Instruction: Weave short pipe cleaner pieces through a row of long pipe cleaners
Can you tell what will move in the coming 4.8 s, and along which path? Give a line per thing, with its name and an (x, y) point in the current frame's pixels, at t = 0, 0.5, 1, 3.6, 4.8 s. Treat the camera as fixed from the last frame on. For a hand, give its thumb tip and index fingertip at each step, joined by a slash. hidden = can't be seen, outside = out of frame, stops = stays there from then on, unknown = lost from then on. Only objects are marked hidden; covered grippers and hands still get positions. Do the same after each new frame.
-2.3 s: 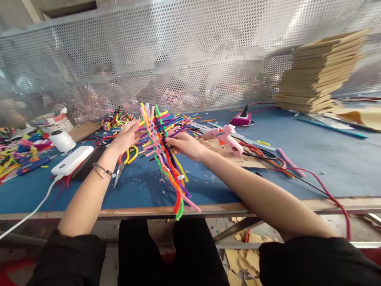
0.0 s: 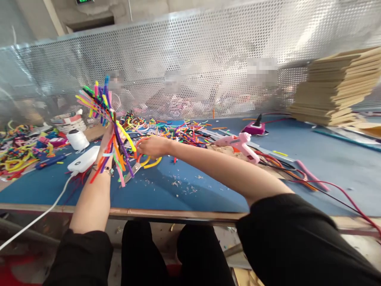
woven multicolored pipe cleaner mat: hidden (124, 116) (147, 120) (161, 127) (164, 129)
scissors with yellow and red handles: (142, 161) (195, 129) (183, 143) (191, 144) (191, 144)
right hand: (144, 160)/(139, 154) (187, 138)/(190, 139) (182, 161)/(174, 147) (185, 150)/(183, 158) (181, 144)/(192, 155)

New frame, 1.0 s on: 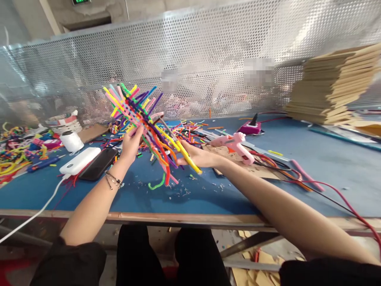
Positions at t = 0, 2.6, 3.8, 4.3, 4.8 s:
woven multicolored pipe cleaner mat: (141, 121) (154, 128) (158, 130) (155, 130) (160, 132)
scissors with yellow and red handles: (176, 144) (184, 145) stops
left hand: (142, 124)/(144, 126) (156, 133)/(155, 136) (159, 136)/(158, 139) (157, 134)/(159, 137) (161, 137)/(161, 139)
right hand: (174, 163)/(168, 148) (178, 152)/(177, 159) (174, 145)/(185, 157) (174, 143)/(185, 160) (177, 152)/(176, 155)

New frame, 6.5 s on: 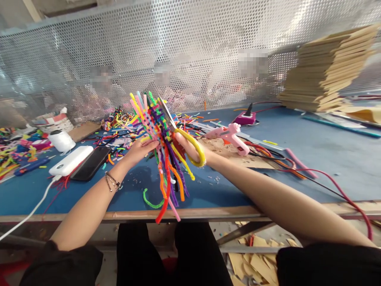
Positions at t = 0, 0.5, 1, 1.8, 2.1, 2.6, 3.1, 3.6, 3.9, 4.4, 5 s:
woven multicolored pipe cleaner mat: (158, 132) (157, 131) (157, 125) (161, 148) (160, 151) (160, 152) (160, 155) (159, 161) (163, 176) (161, 180) (161, 179)
scissors with yellow and red handles: hidden (181, 133) (180, 156) stops
left hand: (159, 140)/(161, 139) (156, 136)/(158, 137) (160, 135)/(156, 138) (160, 146)/(158, 146) (160, 148)/(158, 146) (159, 149)/(156, 148) (159, 151)/(154, 155) (163, 155)/(161, 155) (166, 169)/(167, 158) (162, 194)/(162, 190) (161, 187)/(160, 185)

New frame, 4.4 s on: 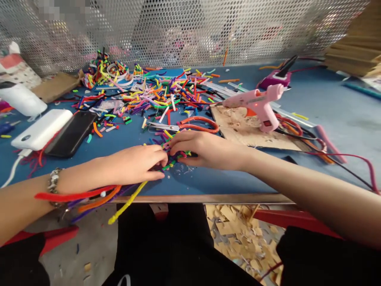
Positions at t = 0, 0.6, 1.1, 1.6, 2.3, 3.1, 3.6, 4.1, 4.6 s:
woven multicolored pipe cleaner mat: (161, 159) (161, 157) (160, 158) (161, 157) (162, 152) (162, 153) (161, 153) (161, 155) (167, 153)
left hand: (161, 175)/(160, 169) (159, 166)/(159, 163) (158, 165)/(154, 162) (158, 164)/(154, 162) (161, 163)/(170, 165) (160, 160)/(168, 167) (162, 161)/(168, 167) (161, 161)/(168, 166) (160, 163)/(175, 162)
right hand: (178, 157)/(170, 158) (173, 160)/(169, 159) (174, 164)/(170, 161) (173, 159)/(173, 163) (175, 164)/(173, 166) (177, 160)/(174, 162) (173, 160)/(173, 164) (174, 159)/(174, 160) (178, 161)/(180, 165)

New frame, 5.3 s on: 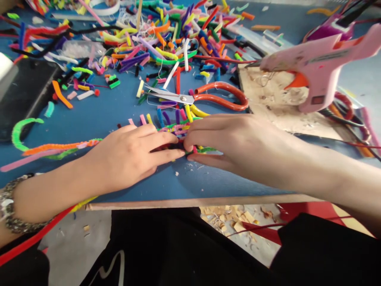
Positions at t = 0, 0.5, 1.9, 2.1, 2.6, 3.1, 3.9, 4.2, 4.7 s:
woven multicolored pipe cleaner mat: (171, 139) (171, 140) (175, 140) (177, 139) (178, 137) (180, 135) (179, 135) (178, 135) (176, 133)
left hand: (160, 155)/(179, 152) (157, 156)/(180, 153) (157, 156)/(185, 148) (157, 156)/(187, 148) (142, 150)/(176, 153) (188, 152)/(182, 135) (187, 146)/(184, 135) (187, 147)/(182, 137) (186, 151)/(179, 138)
right hand: (189, 153)/(191, 156) (187, 146)/(191, 153) (210, 148)/(206, 153) (207, 155)/(204, 158) (208, 147)/(201, 147) (210, 148)/(205, 156) (201, 152)/(205, 156) (204, 148)/(204, 156) (197, 140)/(198, 145)

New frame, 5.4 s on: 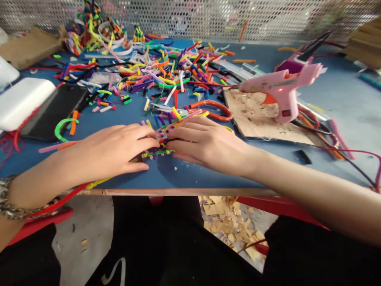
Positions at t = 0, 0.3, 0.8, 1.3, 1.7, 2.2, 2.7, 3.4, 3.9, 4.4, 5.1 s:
woven multicolored pipe cleaner mat: (158, 141) (157, 141) (156, 143) (156, 144) (155, 144) (155, 144) (154, 145) (153, 145) (151, 143) (151, 144) (147, 142)
left hand: (150, 162)/(158, 146) (147, 158)/(158, 152) (146, 157)/(158, 155) (148, 158)/(159, 155) (146, 159)/(157, 156) (145, 159)/(157, 155) (144, 159)/(158, 156) (141, 161)/(150, 158) (142, 160)/(150, 162) (141, 158)/(146, 162) (133, 158)/(142, 160)
right hand: (172, 151)/(169, 150) (167, 154)/(165, 152) (165, 150)/(167, 154) (165, 144)/(166, 151) (164, 155)/(163, 152) (164, 152)/(160, 153) (160, 151)/(160, 154) (156, 157)/(155, 151) (154, 154)/(156, 157) (154, 150)/(156, 150) (148, 157)/(147, 155)

